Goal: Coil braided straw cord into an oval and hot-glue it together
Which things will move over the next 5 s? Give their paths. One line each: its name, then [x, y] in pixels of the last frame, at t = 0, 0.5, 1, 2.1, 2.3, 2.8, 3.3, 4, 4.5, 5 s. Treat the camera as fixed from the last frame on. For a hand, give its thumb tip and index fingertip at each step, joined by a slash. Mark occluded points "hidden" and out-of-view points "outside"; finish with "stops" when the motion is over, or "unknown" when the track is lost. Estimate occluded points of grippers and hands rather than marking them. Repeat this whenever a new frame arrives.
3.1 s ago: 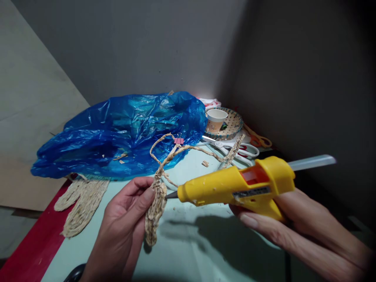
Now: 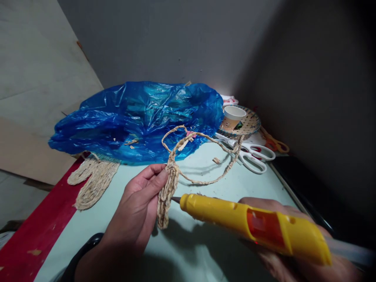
yellow hot glue gun: [253, 224] [256, 224] [240, 215] [210, 226] stops
oval coil of braided straw cord: [166, 197] [167, 196] [166, 195] [178, 205] [176, 202] [174, 200] [174, 203] [174, 205] [174, 204] [170, 199]
left hand: [170, 170]/[170, 167] [170, 171]/[172, 166] [171, 170]/[171, 165] [183, 181]/[178, 169] [178, 179]/[173, 165] [178, 174]/[174, 166] [182, 178]/[175, 166] [178, 176]/[174, 172] [180, 178]/[176, 177] [176, 174]/[171, 176]
right hand: [254, 239]/[229, 240] [254, 235]/[227, 229] [246, 225]/[230, 217] [224, 168]/[205, 170] [231, 180]/[207, 177] [215, 198]/[203, 190] [202, 204]/[192, 200] [199, 204]/[186, 202] [190, 210]/[182, 214] [179, 206]/[170, 199]

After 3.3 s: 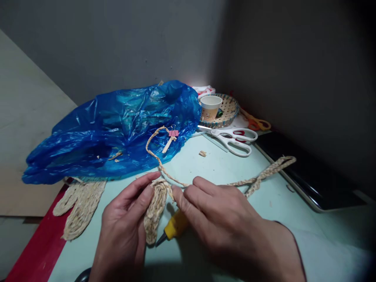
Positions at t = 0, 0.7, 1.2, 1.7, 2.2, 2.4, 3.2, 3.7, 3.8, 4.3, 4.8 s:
oval coil of braided straw cord: [155, 211] [156, 214] [158, 213] [153, 208] [153, 208] [155, 212] [161, 199] [160, 191] [161, 192] [174, 191] [173, 193]
left hand: [160, 184]/[155, 172] [154, 183]/[152, 179] [159, 184]/[154, 184] [153, 181]/[150, 184] [161, 181]/[150, 172] [174, 185]/[159, 165] [177, 191]/[179, 185] [173, 181]/[173, 176] [175, 181]/[174, 171] [149, 173]/[154, 162] [155, 172]/[154, 167]
right hand: [184, 205]/[175, 203] [182, 206]/[170, 207] [178, 214]/[170, 220] [166, 212]/[157, 207] [170, 209]/[160, 200] [159, 182]/[147, 180] [158, 182]/[161, 191] [154, 162]/[150, 155] [153, 168]/[152, 167] [169, 159]/[173, 168] [156, 165]/[168, 182]

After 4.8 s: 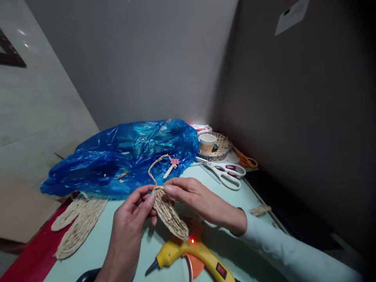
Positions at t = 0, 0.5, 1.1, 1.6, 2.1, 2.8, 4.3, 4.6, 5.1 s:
oval coil of braided straw cord: [170, 214] [165, 213] [169, 212] [168, 215] [164, 215] [161, 202] [160, 213] [159, 206] [166, 199]
left hand: [158, 193]/[156, 189] [160, 197]/[158, 199] [158, 194]/[158, 190] [162, 202]/[158, 195] [160, 202]/[158, 196] [151, 192]/[147, 195] [147, 185]/[154, 191] [146, 183]/[146, 179] [135, 177]/[141, 181]
right hand: [161, 187]/[167, 203] [164, 201]/[162, 214] [158, 197]/[163, 199] [163, 199]/[166, 211] [166, 205]/[162, 216] [194, 158]/[191, 164] [190, 171]/[205, 187] [178, 197]/[173, 182] [178, 203]/[169, 197]

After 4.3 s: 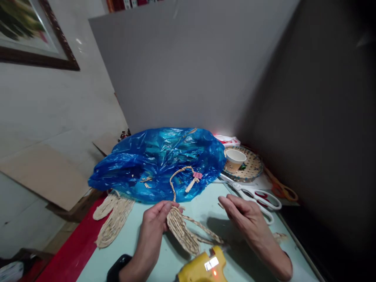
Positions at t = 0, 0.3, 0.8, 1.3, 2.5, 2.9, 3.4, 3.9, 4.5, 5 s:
oval coil of braided straw cord: [182, 231] [181, 223] [193, 223] [205, 212] [198, 214] [196, 220] [195, 226] [203, 231] [206, 241] [208, 241]
left hand: [172, 200]/[177, 205] [171, 197]/[171, 191] [164, 194]/[168, 198] [175, 203]/[168, 220] [177, 202]/[177, 197] [166, 202]/[168, 206] [175, 211]/[177, 206] [190, 222]/[191, 216] [192, 231]/[197, 233] [197, 231]/[199, 222]
right hand: [218, 197]/[233, 218] [204, 223]/[197, 202] [206, 234]/[195, 221] [220, 225]/[207, 210] [213, 228]/[203, 213] [212, 234]/[202, 219] [212, 240]/[197, 220] [204, 240]/[196, 219] [212, 240]/[203, 235] [210, 243]/[208, 230]

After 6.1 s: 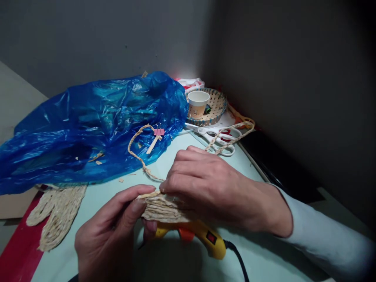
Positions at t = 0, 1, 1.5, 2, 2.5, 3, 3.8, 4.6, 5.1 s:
oval coil of braided straw cord: [164, 209] [158, 204] [157, 211] [152, 217] [157, 199] [154, 192] [151, 198] [172, 228] [188, 252]
left hand: [147, 196]/[142, 191] [152, 189]/[153, 188] [154, 189]/[149, 198] [147, 188]/[139, 191] [152, 182]/[156, 182] [138, 182]/[145, 178] [142, 193]/[147, 184] [163, 208]/[171, 211] [174, 222]/[179, 247]
right hand: [171, 190]/[170, 200] [167, 193]/[152, 197] [164, 201]/[154, 205] [158, 204]/[150, 214] [159, 190]/[149, 192] [188, 145]/[193, 162] [156, 184]/[167, 201] [180, 147]/[178, 163] [139, 164]/[152, 179]

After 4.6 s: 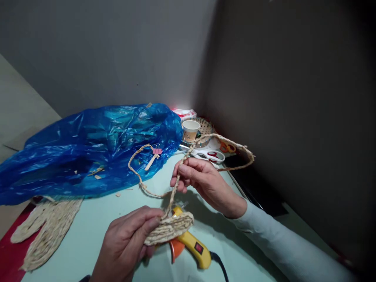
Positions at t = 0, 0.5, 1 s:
oval coil of braided straw cord: [168, 229] [180, 248] [161, 213]
left hand: [160, 215]/[166, 220] [169, 227]/[172, 251] [152, 199]/[156, 199]
right hand: [177, 165]/[175, 177] [146, 176]/[156, 188] [138, 168]/[139, 165]

